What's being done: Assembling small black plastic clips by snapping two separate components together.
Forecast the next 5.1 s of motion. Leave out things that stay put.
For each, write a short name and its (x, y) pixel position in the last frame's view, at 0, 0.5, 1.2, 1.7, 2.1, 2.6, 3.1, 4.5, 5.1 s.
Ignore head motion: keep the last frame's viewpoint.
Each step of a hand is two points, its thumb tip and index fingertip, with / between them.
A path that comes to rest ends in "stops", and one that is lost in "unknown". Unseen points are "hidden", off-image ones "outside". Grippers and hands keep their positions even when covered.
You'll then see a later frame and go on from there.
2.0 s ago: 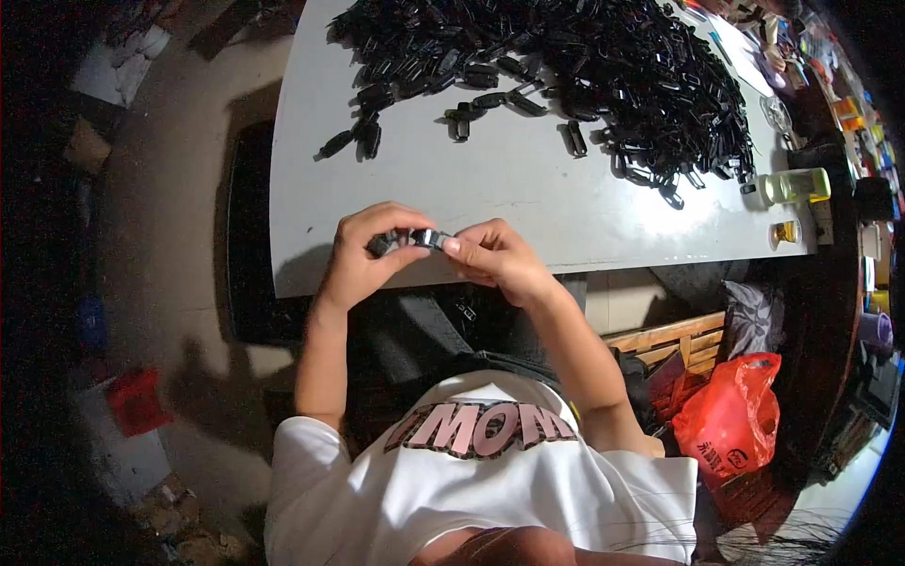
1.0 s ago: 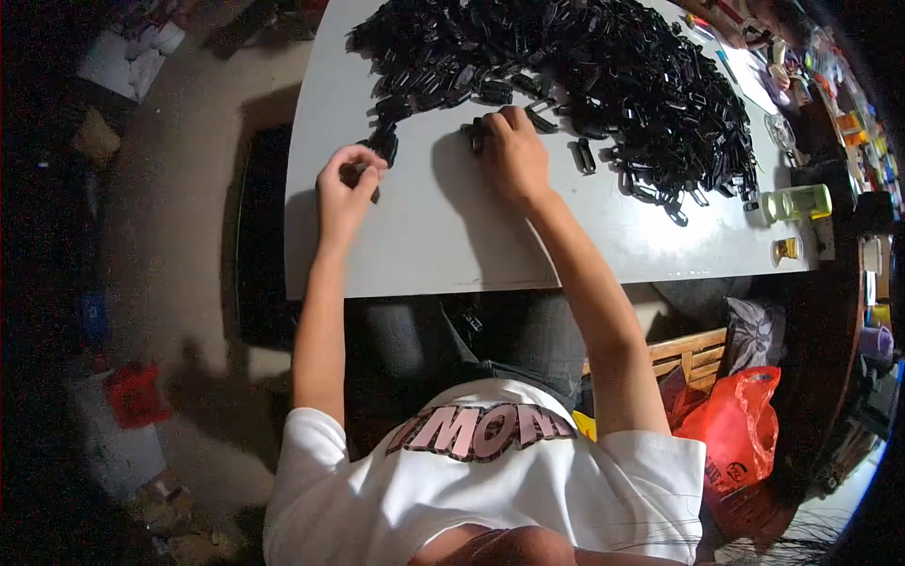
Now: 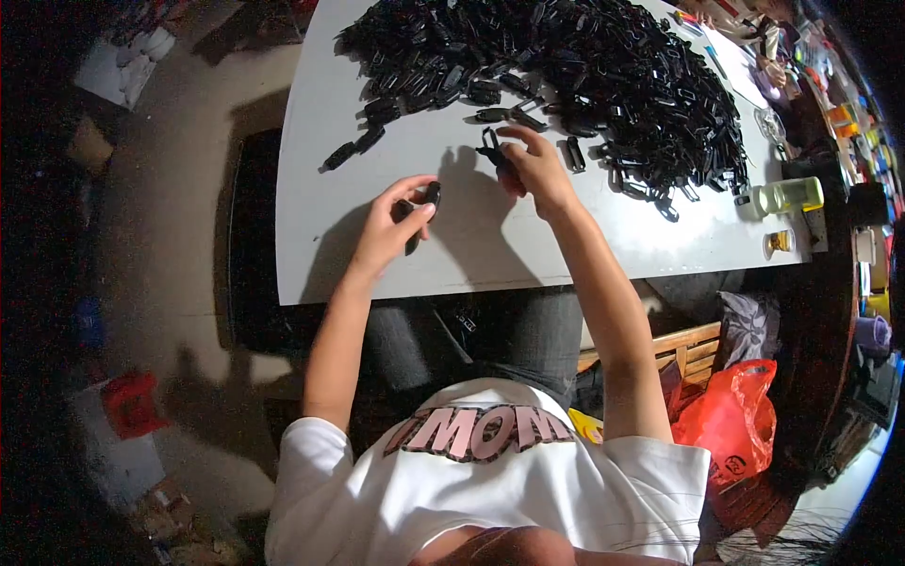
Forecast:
black plastic clip frame: (491, 144) (493, 163) (485, 179) (485, 179) (485, 179) (485, 179) (482, 221) hidden hidden
black plastic clip frame: (503, 161) (510, 176) (482, 203) (482, 259) (492, 305) hidden hidden hidden hidden
stack of black clip inserts: (420, 211) (433, 222) (435, 226) (452, 263) (466, 306) hidden hidden hidden hidden
black oval clip insert: (339, 156) (339, 156) (339, 156) (339, 156) (339, 156) (339, 156) (404, 214) hidden hidden
left hand: (434, 209)/(435, 180) (448, 220)/(450, 198) (453, 235)/(451, 213) (456, 266)/(469, 243) (487, 320)/(493, 298) (370, 200)/(372, 179) (410, 233)/(414, 208) (455, 151)/(446, 156) (473, 88)/(461, 88)
right hand: (505, 148)/(499, 131) (506, 180)/(502, 149) (487, 195)/(490, 205) (481, 259)/(491, 274) (497, 309)/(506, 333) (499, 232)/(497, 215) (484, 224)/(482, 227) (534, 169)/(547, 145) (476, 116)/(489, 83)

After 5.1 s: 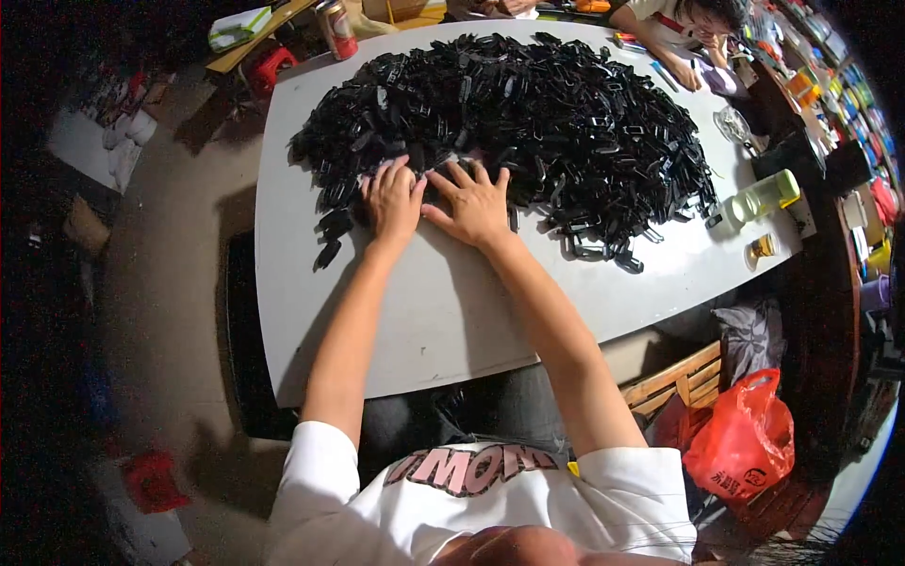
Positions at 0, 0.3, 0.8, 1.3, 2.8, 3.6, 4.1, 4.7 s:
small heap of black clip parts: (403, 191) (399, 250) (347, 323) stops
stack of black clip parts: hidden hidden hidden (398, 322) (403, 323) (414, 367) (423, 400) hidden
left hand: (420, 180)/(408, 183) (415, 236)/(402, 239) (343, 308)/(337, 314) (398, 348)/(392, 334) (401, 329)/(395, 315) (430, 375)/(423, 355) (449, 409)/(441, 382) (402, 321)/(402, 303)
right hand: (425, 210)/(433, 172) (420, 267)/(429, 225) (474, 294)/(456, 271) (521, 294)/(515, 281) (440, 324)/(447, 313) (449, 358)/(448, 376) (449, 389)/(437, 400) (473, 307)/(492, 307)

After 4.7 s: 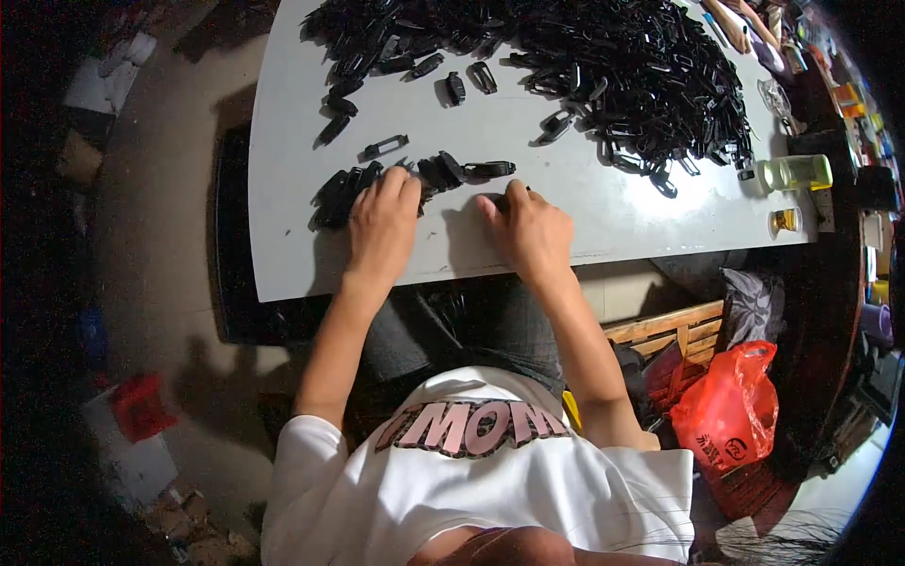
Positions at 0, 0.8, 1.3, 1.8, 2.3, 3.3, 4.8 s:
black plastic clip frame: (502, 200) (466, 268) (464, 310) hidden hidden hidden hidden
stack of black clip inserts: (413, 184) (433, 274) (440, 313) hidden hidden hidden hidden
black oval clip insert: (434, 173) (434, 173) (434, 173) (434, 173) (433, 193) (462, 276) hidden
black oval clip insert: (451, 167) (451, 167) (451, 167) (451, 167) (451, 167) (451, 167) (471, 262)
left hand: (410, 204)/(413, 182) (449, 281)/(450, 253) (459, 317)/(467, 291) (453, 293)/(460, 266) (425, 207)/(436, 180) (486, 296)/(483, 259) (454, 264)/(468, 246)
right hand: (492, 197)/(513, 201) (469, 268)/(469, 277) (471, 304)/(459, 292) (492, 277)/(506, 279) (492, 176)/(494, 158) (481, 268)/(475, 300) (476, 261)/(475, 247)

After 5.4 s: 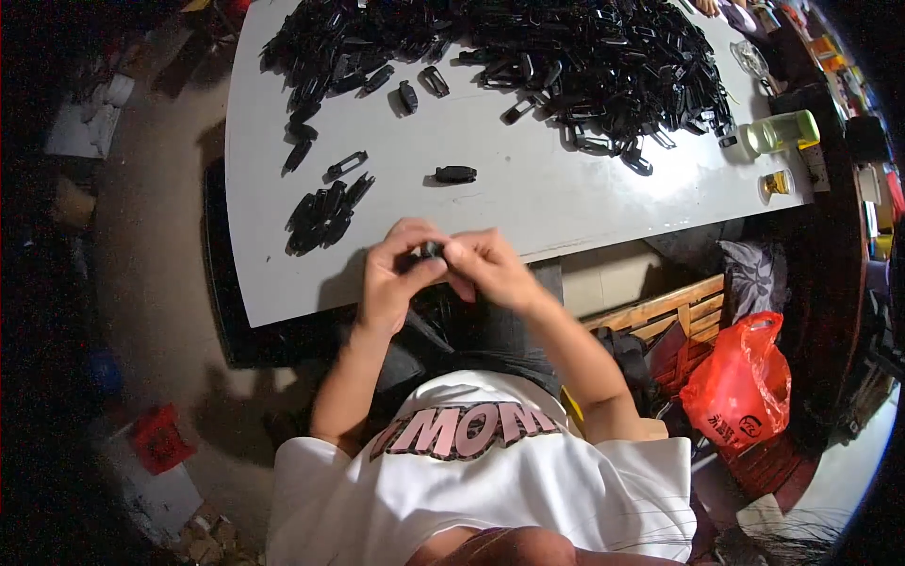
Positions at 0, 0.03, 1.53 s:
black oval clip insert: (455, 174) (455, 174) (455, 251)
left hand: (444, 268)/(438, 237) (431, 253)/(429, 230) (461, 262)/(469, 238)
right hand: (446, 249)/(449, 279) (457, 225)/(459, 247) (487, 246)/(495, 264)

